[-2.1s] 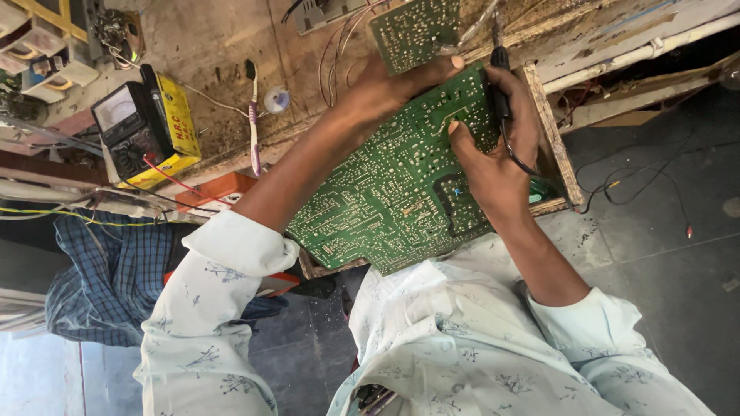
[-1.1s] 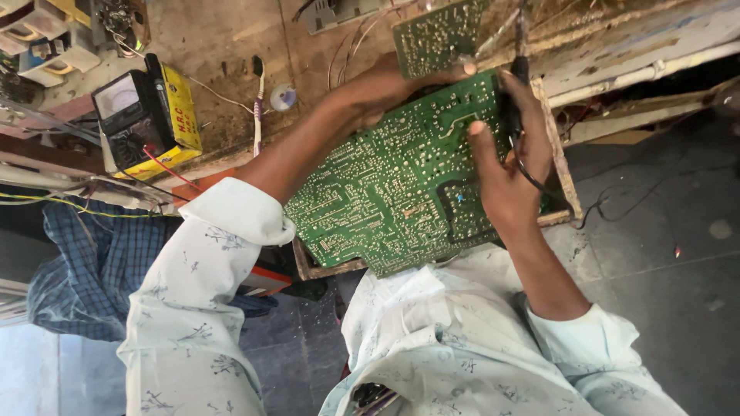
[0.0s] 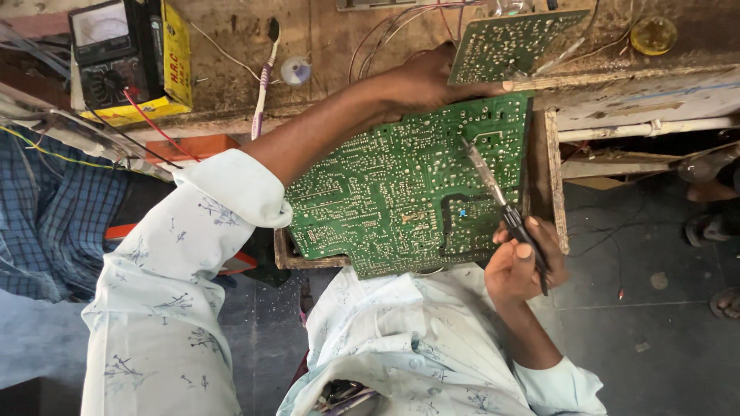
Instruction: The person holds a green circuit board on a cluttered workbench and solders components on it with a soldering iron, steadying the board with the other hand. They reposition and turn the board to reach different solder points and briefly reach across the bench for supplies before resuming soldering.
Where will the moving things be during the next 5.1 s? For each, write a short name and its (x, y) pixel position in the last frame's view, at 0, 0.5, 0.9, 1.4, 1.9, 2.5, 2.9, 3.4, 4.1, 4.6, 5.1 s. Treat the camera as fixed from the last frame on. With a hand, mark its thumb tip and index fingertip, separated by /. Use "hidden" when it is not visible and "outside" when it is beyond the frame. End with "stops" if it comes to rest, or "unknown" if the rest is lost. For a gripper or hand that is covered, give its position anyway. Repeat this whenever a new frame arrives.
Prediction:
large green circuit board: (410, 187) (410, 187) (408, 185) (407, 183) (404, 182) (400, 184) (397, 186) (395, 187) (401, 194) (400, 198) (397, 199)
black-handled soldering iron: (505, 209) (502, 208) (498, 206) (496, 206) (498, 205) (496, 208) (495, 207) (608, 112) (550, 76) stops
left hand: (501, 95)/(493, 56) (500, 98)/(491, 58) (499, 97)/(492, 60) (492, 98)/(475, 53) (489, 96)/(485, 58) (491, 92)/(475, 51) (484, 88)/(477, 65) (481, 88)/(474, 59) (493, 99)/(476, 102) (496, 99)/(474, 95) (491, 94)/(481, 87)
right hand: (525, 246)/(531, 222) (519, 243)/(525, 221) (509, 239)/(518, 220) (506, 238)/(514, 218) (510, 236)/(520, 217) (508, 238)/(520, 218) (508, 236)/(521, 214) (549, 154)/(577, 136) (496, 141)/(546, 114) (493, 139)/(543, 119) (489, 135)/(541, 111)

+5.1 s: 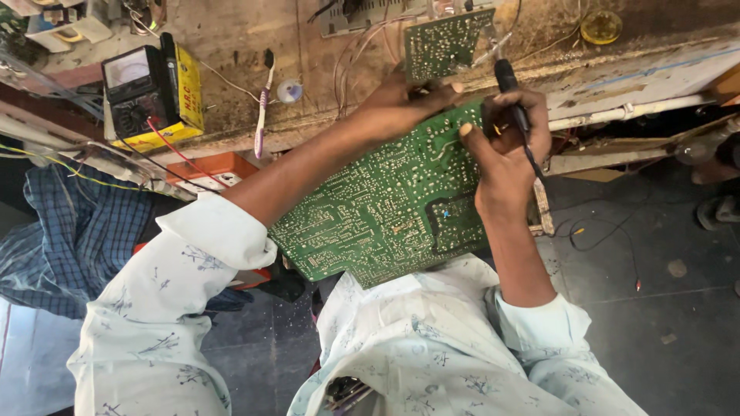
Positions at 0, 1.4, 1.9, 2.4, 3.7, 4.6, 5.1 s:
large green circuit board: (387, 196) (397, 199) stops
black-handled soldering iron: (504, 72) (546, 143) (550, 144) (545, 150) (551, 157) stops
left hand: (461, 93)/(456, 90) (470, 102)/(456, 107) (472, 100)/(456, 107) (475, 96)/(454, 110) (480, 98)/(463, 103) stops
right hand: (463, 129)/(504, 103) (620, 137)/(595, 149) (620, 140)/(592, 145) (602, 144)/(590, 159) (615, 146)/(602, 171) (612, 141)/(605, 163) (612, 143)/(609, 161)

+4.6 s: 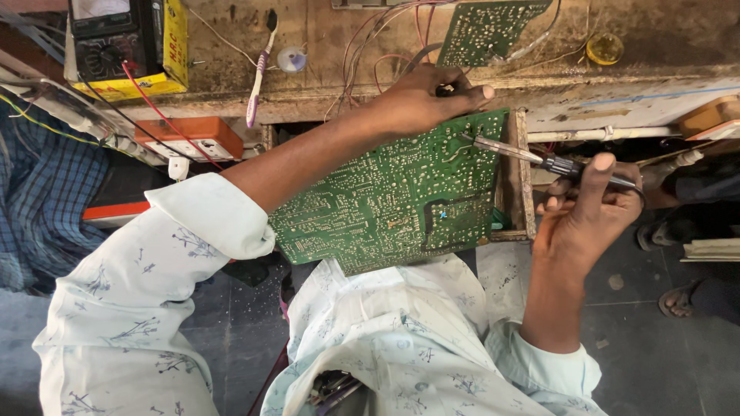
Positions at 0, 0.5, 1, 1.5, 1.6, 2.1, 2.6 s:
black-handled soldering iron: (548, 163) (549, 164) (549, 165) (550, 162) (551, 165) (529, 186) (516, 195)
left hand: (487, 98)/(463, 103) (485, 100)/(464, 101) (488, 100)/(471, 103) (487, 101)/(463, 106) (486, 98)/(461, 107) (476, 90)/(452, 85) (459, 89)/(429, 44)
right hand: (608, 157)/(595, 177) (608, 159)/(599, 176) (606, 161)/(600, 176) (615, 159)/(597, 179) (618, 164)/(594, 177) (563, 215)/(573, 196) (531, 217)/(550, 202)

